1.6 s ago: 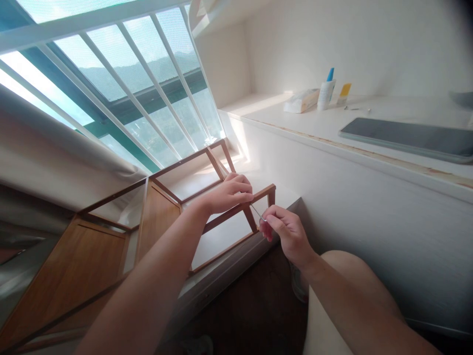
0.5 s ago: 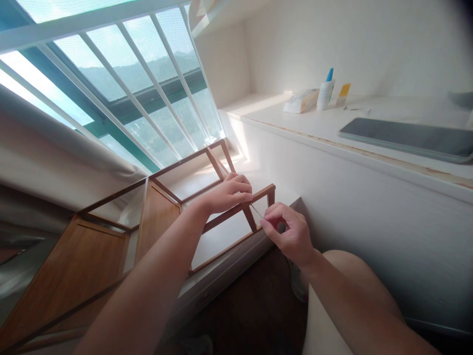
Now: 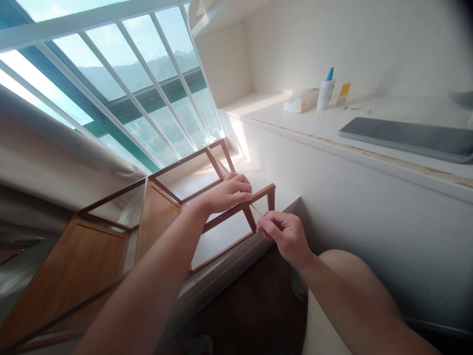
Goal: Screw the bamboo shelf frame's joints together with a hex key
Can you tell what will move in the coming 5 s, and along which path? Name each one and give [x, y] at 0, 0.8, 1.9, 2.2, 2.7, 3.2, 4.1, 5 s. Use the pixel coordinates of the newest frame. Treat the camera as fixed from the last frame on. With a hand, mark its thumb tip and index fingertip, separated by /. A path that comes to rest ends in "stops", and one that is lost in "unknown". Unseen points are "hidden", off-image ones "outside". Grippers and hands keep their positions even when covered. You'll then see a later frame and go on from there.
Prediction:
right hand: [262, 219]/[261, 234] [263, 226]/[261, 217] [263, 219]/[263, 221] [266, 216]/[266, 222] [260, 221]/[262, 219] [261, 224]/[256, 216] [265, 214]/[264, 229] [257, 224]/[253, 210]

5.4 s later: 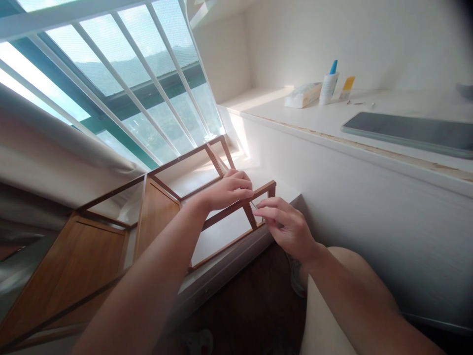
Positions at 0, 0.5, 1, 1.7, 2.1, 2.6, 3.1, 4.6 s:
right hand: [266, 217]/[252, 216] [264, 217]/[254, 216] [264, 216]/[256, 217] [261, 216]/[259, 220] [257, 217]/[257, 217] [258, 219]/[260, 219] [257, 217]/[261, 222] [255, 216]/[260, 221]

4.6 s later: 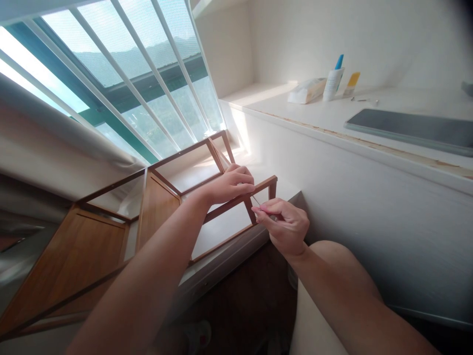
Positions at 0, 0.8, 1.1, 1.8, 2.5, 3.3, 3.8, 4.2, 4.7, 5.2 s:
bamboo shelf frame: [159, 215] [156, 216] [153, 222] [112, 266] [79, 308] [104, 296] [145, 264] [177, 228] [144, 235] [123, 250]
small metal hex key: [257, 202] [260, 227] [313, 196] [273, 216] hidden hidden hidden hidden hidden hidden
left hand: [257, 187]/[248, 196] [258, 197]/[252, 194] [257, 200]/[252, 200] [196, 314]/[202, 298] outside outside [40, 351]/outside [76, 271]/[94, 268] outside/[99, 300] outside/[127, 354]
right hand: [256, 210]/[261, 215] [267, 223]/[268, 225] [319, 183]/[306, 186] [269, 199]/[263, 204] [227, 189]/[227, 193] [216, 209]/[220, 209] [269, 287]/[267, 271] unknown

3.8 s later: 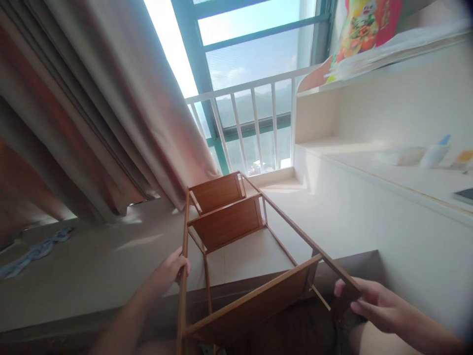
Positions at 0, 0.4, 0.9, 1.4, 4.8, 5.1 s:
bamboo shelf frame: [236, 242] [250, 229] [239, 222] [232, 225] [253, 216] [253, 216]
left hand: [191, 259]/[189, 268] [205, 226]/[205, 230] [228, 269]/[229, 245] [228, 290]/[234, 288] outside [297, 345]/[298, 343]

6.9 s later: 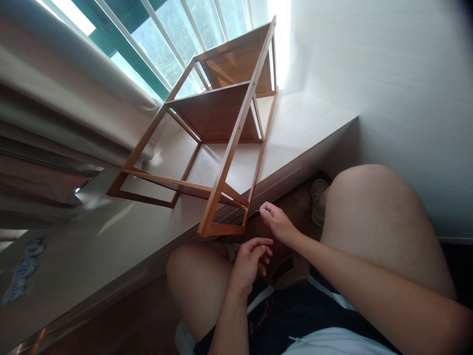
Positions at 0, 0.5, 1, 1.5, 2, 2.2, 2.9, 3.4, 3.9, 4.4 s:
small metal hex key: hidden hidden hidden hidden hidden hidden hidden [269, 217] [261, 211] [260, 212]
left hand: [264, 247]/[269, 243] [237, 216]/[243, 215] [248, 207]/[249, 209] [244, 209]/[246, 209] [246, 208]/[247, 209] [247, 209]/[249, 211] [249, 208]/[249, 210] stops
right hand: [260, 210]/[263, 217] [253, 209]/[256, 216] [253, 209]/[255, 215] [250, 212]/[250, 217] [252, 212]/[250, 214] [253, 213]/[250, 214] [265, 210]/[263, 215] [265, 209]/[266, 208] [266, 210]/[271, 212] [264, 213]/[267, 215]

